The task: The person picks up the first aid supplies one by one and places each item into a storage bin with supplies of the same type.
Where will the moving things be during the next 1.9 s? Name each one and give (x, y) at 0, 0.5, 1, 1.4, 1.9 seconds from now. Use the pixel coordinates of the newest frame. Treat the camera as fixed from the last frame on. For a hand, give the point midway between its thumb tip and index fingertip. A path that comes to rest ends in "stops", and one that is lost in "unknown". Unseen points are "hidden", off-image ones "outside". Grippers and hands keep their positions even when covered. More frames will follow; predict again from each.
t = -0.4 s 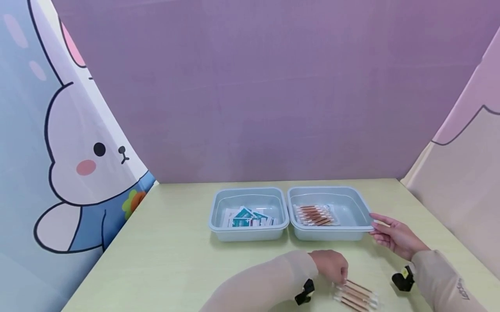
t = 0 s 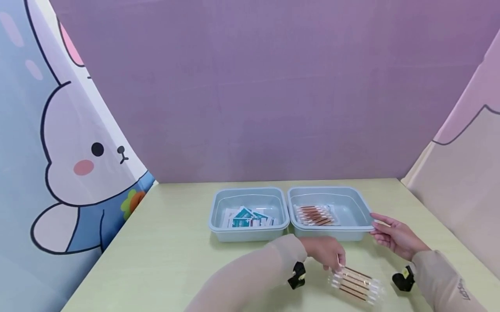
clear pack of brown cotton swabs: (355, 284) (349, 240) (330, 204) (316, 191) (313, 191)
left hand: (338, 271) (333, 230) (316, 201) (303, 191) (301, 191)

